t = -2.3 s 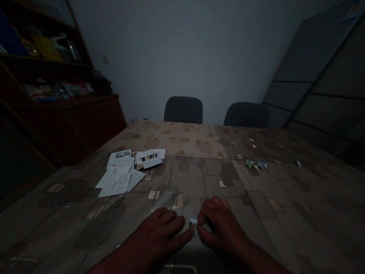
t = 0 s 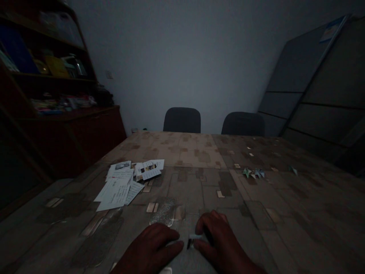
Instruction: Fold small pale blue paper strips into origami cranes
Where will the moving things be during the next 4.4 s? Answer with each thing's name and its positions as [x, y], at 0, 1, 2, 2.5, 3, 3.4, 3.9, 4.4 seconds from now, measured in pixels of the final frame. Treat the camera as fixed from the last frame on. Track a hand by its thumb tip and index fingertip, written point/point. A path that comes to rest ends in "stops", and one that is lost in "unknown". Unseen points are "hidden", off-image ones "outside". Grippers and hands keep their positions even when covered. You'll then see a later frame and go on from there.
small pale blue folded paper: [194, 241] [191, 227] [193, 234] [189, 231] [189, 232] [192, 235] [195, 232] [195, 233]
left hand: [171, 255]/[185, 250] [194, 234]/[187, 241] [192, 235]/[187, 243] [187, 226]/[183, 233] [190, 227]/[183, 226] [191, 231]/[183, 232] [193, 238]/[198, 238] [193, 241]/[197, 238]
right hand: [200, 243]/[199, 237] [197, 234]/[198, 236] [196, 237]/[199, 246] [197, 241]/[198, 246] [201, 239]/[200, 240] [197, 235]/[201, 234] [201, 235]/[201, 234] [205, 234]/[199, 236]

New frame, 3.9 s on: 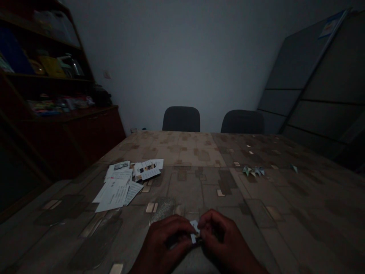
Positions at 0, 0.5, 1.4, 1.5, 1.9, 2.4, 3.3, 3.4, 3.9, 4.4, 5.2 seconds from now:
small pale blue folded paper: [195, 231] [195, 232] [195, 241] [196, 241] [195, 242] [196, 240] stops
left hand: [193, 237]/[198, 237] [193, 241]/[197, 238] [193, 241]/[190, 251] [192, 241]/[190, 250] [192, 253]/[191, 250] [190, 238]/[190, 250] [191, 237]/[191, 248] [190, 238]/[191, 246] [187, 239]/[190, 244] [185, 239]/[189, 241] [190, 246]/[191, 240]
right hand: [201, 235]/[201, 233] [204, 234]/[199, 236] [204, 244]/[195, 243] [205, 245]/[197, 244] [203, 245]/[198, 249] [207, 250]/[199, 245] [210, 249]/[200, 243] [209, 249]/[201, 244] [207, 242]/[203, 243] [208, 243]/[204, 242] [207, 245]/[201, 241]

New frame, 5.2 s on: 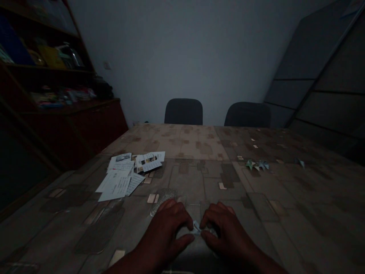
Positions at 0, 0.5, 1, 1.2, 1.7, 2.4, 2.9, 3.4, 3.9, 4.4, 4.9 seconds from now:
left hand: [190, 236]/[192, 231] [185, 228]/[190, 232] [188, 228]/[197, 226] [190, 225]/[196, 232] [188, 229]/[197, 232] [187, 228]/[196, 231] [185, 225]/[191, 232] [187, 237]/[195, 235] [188, 236]/[195, 234] [188, 229]/[197, 224] [188, 231]/[196, 228]
right hand: [207, 235]/[201, 232] [208, 234]/[201, 230] [209, 233]/[202, 229] [208, 233]/[202, 229] [205, 235]/[203, 240] [207, 236]/[206, 242] [206, 237]/[201, 239] [211, 236]/[204, 244] [213, 239]/[203, 243] [213, 242]/[203, 248] [201, 228]/[201, 224]

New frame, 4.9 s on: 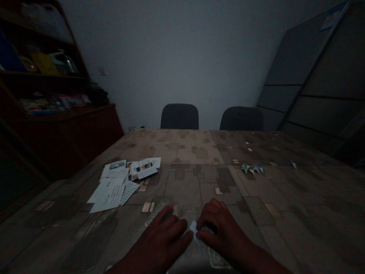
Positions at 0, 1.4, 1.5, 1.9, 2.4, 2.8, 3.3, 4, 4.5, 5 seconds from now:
small pale blue folded paper: [194, 229] [195, 230] [195, 230] [196, 227] [195, 229] [194, 224] [196, 219] [196, 227] [193, 234] [192, 233]
left hand: [185, 240]/[193, 236] [188, 248]/[199, 245] [189, 245]/[199, 245] [187, 244]/[199, 246] [187, 243]/[196, 242] [176, 232]/[187, 217] [195, 227]/[190, 233] [193, 232]/[191, 242] [185, 237]/[187, 251] [187, 233]/[187, 247]
right hand: [198, 235]/[198, 232] [198, 232]/[199, 229] [198, 228]/[199, 227] [199, 234]/[199, 223] [204, 231]/[197, 224] [202, 227]/[199, 227] [203, 221]/[201, 215] [199, 226]/[201, 232] [196, 232]/[196, 235] [193, 231]/[197, 237]

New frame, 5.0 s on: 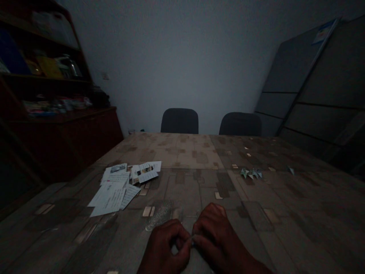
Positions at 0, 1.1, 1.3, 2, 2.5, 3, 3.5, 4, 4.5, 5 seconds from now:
small pale blue folded paper: [192, 239] [193, 227] [193, 231] [193, 238] [193, 239] [192, 233] stops
left hand: [187, 239]/[188, 253] [194, 234]/[186, 248] [195, 235]/[190, 245] [193, 238]/[190, 247] [192, 236]/[190, 246] [192, 232]/[192, 242] [193, 233]/[195, 240] [193, 231]/[196, 238] [190, 231]/[190, 241] [189, 230]/[188, 239]
right hand: [193, 236]/[197, 242] [198, 229]/[197, 232] [198, 231]/[197, 234] [197, 235]/[199, 241] [201, 236]/[199, 243] [197, 233]/[196, 240] [200, 230]/[201, 234] [200, 227]/[201, 237] [199, 228]/[199, 236] [202, 221]/[198, 237]

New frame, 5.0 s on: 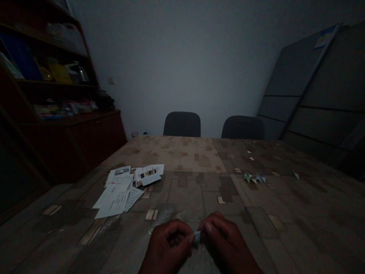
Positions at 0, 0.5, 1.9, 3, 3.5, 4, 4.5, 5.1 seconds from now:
left hand: [192, 235]/[192, 244] [197, 228]/[196, 239] [196, 234]/[189, 241] [201, 242]/[194, 251] [199, 235]/[196, 245] [189, 242]/[192, 254] [195, 240]/[196, 251] [192, 243]/[189, 249]
right hand: [205, 225]/[201, 241] [201, 227]/[204, 237] [201, 233]/[202, 240] [200, 230]/[204, 237] [200, 229]/[203, 237] [204, 239]/[201, 233] [201, 240]/[201, 245] [201, 237]/[205, 243]

